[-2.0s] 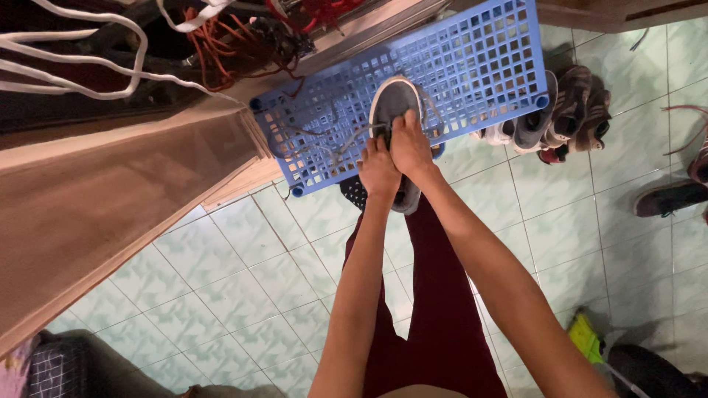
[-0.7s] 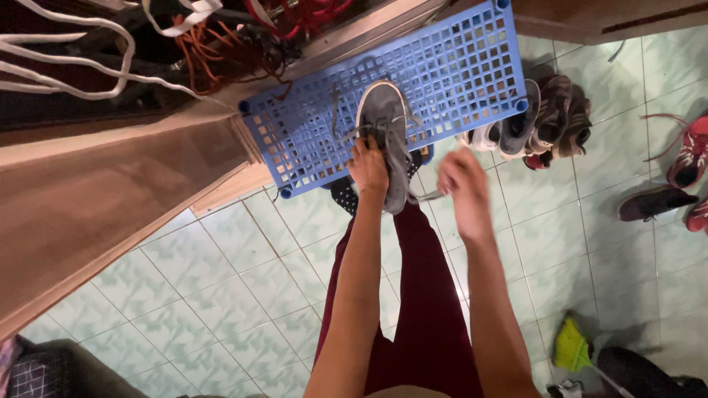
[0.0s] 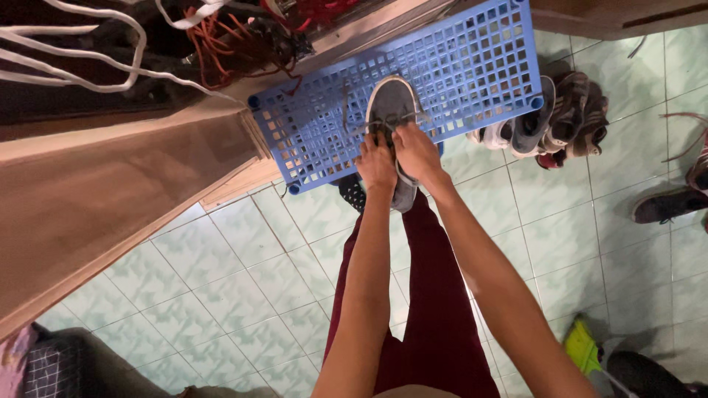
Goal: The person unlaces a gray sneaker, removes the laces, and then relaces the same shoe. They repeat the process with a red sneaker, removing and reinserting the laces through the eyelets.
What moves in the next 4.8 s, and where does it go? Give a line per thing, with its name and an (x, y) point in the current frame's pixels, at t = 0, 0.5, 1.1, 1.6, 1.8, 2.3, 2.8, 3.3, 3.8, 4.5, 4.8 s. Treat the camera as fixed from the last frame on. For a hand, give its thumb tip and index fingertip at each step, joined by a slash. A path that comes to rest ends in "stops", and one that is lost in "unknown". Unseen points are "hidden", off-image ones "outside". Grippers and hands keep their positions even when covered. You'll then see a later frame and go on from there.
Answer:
gray shoelace: (391, 128) (398, 157) (410, 152) (395, 132) (398, 137) (402, 137) (398, 143) (396, 141) (393, 148) (392, 131) (389, 134)
left hand: (385, 150)/(380, 134) (383, 152)/(377, 133) (393, 148)/(381, 132) (392, 148)/(379, 132) (396, 147)/(380, 132) (383, 139)/(383, 135) (379, 139)/(379, 133) (379, 139)/(378, 133) (382, 141)/(380, 134) (389, 124)/(381, 127) (380, 125)/(373, 131)
right hand: (395, 134)/(399, 136) (407, 189)/(410, 191) (424, 167)/(433, 170) (396, 138)/(400, 138) (402, 146)/(405, 149) (409, 141)/(402, 144) (401, 149)/(402, 144) (399, 154)/(396, 148) (395, 165)/(398, 164) (390, 156)/(390, 148) (390, 155)/(391, 153)

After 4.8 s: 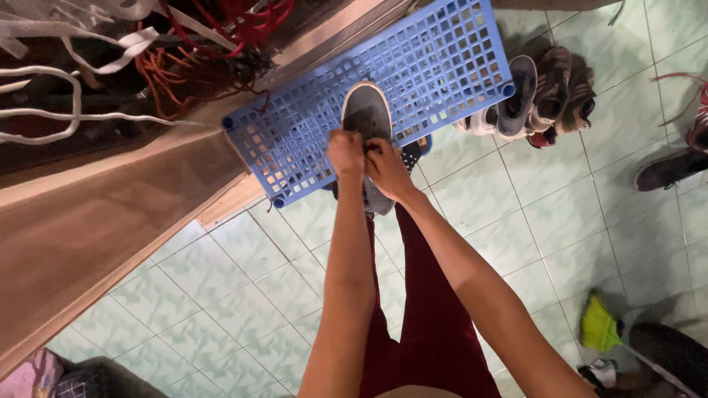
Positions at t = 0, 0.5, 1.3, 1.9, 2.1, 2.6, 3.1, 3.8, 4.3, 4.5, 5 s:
gray sneaker with white sole: (370, 144) (364, 153) (376, 275) (376, 275) (376, 275) (376, 275) (376, 275) (376, 275) (376, 275) (376, 275) (371, 211)
gray shoelace: (364, 142) (358, 144) (397, 243) (379, 262) (390, 263) (371, 235) (316, 11) outside outside outside outside
left hand: (355, 134)/(350, 140) (339, 169)/(325, 162) (379, 324)/(379, 309) outside outside outside unknown
right hand: (366, 163)/(368, 161) (373, 158)/(380, 161) (424, 298)/(410, 304) (423, 319)/(409, 308) (410, 363)/(408, 334) outside outside unknown

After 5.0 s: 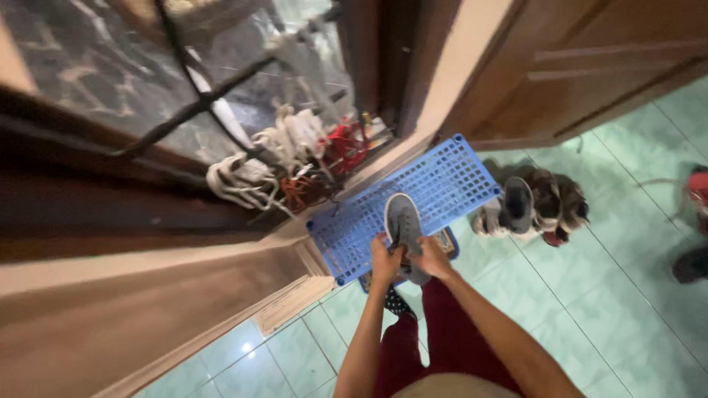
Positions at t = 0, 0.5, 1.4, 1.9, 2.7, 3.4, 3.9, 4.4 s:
gray sneaker with white sole: (405, 235) (405, 236) (567, 290) (611, 275) (612, 249) (585, 239) stops
left hand: (399, 240)/(384, 229) (405, 258)/(388, 249) (528, 317)/(518, 302) (574, 293)/(565, 281) (574, 282)/(571, 270) (551, 295)/(541, 290) (580, 282)/(572, 278) (698, 360)/(689, 353)
right hand: (404, 254)/(416, 237) (413, 259)/(419, 247) (564, 318)/(568, 313) (611, 293)/(609, 293) (589, 272)/(594, 264) (595, 343)/(591, 341) outside outside

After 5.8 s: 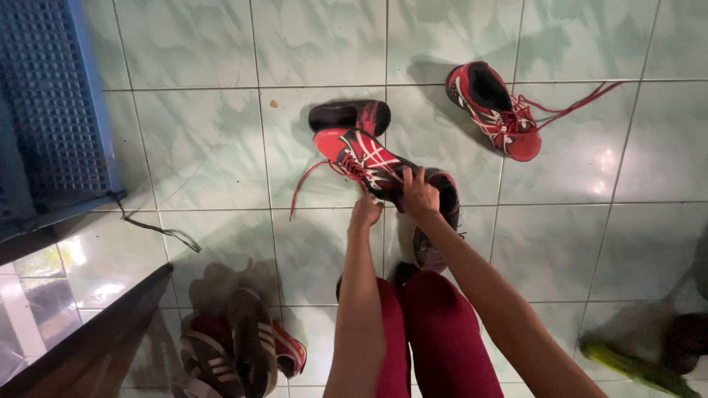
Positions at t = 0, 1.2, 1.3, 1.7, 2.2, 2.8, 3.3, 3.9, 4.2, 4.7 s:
red and black sneaker: (374, 167) outside outside outside outside outside outside outside outside outside
left hand: (383, 202)/(362, 178) outside outside outside outside outside outside outside outside outside
right hand: (400, 195)/(407, 169) outside outside outside outside outside outside outside outside outside

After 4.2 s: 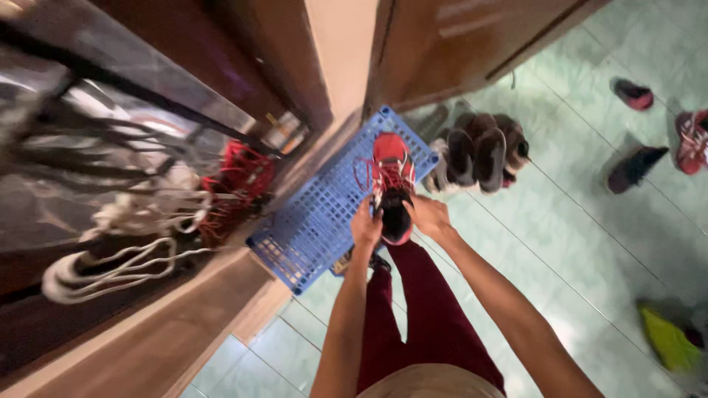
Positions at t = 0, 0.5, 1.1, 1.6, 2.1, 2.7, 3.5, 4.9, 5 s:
red and black sneaker: (393, 187) (390, 172) (389, 169) (390, 169) (392, 169) (395, 170) stops
red shoelace: (388, 177) (388, 177) (381, 172) (383, 161) (389, 162) (393, 163) (398, 157) stops
left hand: (379, 211)/(370, 195) (387, 194)/(373, 174) (359, 181)/(366, 183) (347, 248)/(318, 223) (392, 189)/(377, 171) (393, 192)/(381, 177) (395, 201)/(383, 178) (396, 194)/(382, 177) (399, 189)/(384, 176)
right hand: (405, 205)/(410, 200) (400, 194)/(407, 187) (397, 197)/(396, 163) (395, 196)/(393, 167) (395, 173)/(399, 175) (413, 174)/(410, 180) (414, 173)/(414, 167) (409, 181)/(414, 172) (404, 180)/(408, 173)

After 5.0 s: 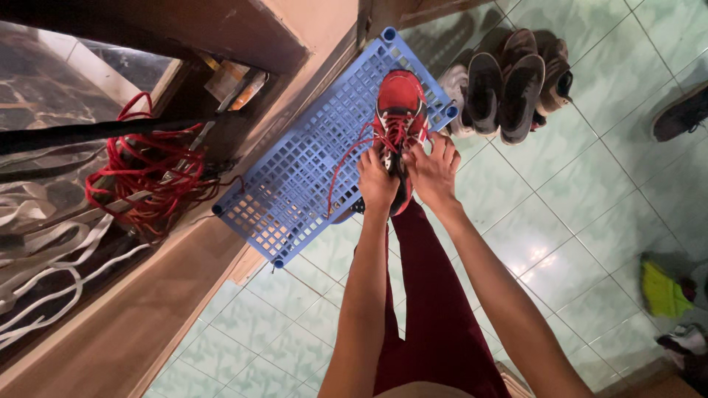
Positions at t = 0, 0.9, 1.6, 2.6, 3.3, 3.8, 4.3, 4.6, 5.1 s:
red shoelace: (396, 130) (400, 134) (401, 133) (396, 132) (402, 131) (391, 131) (389, 132) (399, 138) (396, 146)
left hand: (397, 162)/(378, 147) (394, 171)/(379, 144) (395, 171)/(376, 148) (397, 167)/(376, 151) (395, 169)/(376, 144) (375, 158)/(368, 150) (381, 167)/(372, 146) (382, 167)/(372, 148) (385, 161)/(382, 157)
right hand: (403, 158)/(409, 148) (459, 159)/(467, 155) (426, 161)/(419, 159) (401, 144)/(413, 145) (421, 149)/(433, 136) (400, 162)/(395, 149) (387, 147)/(387, 149) (478, 130)/(473, 144) (413, 186)/(418, 163)

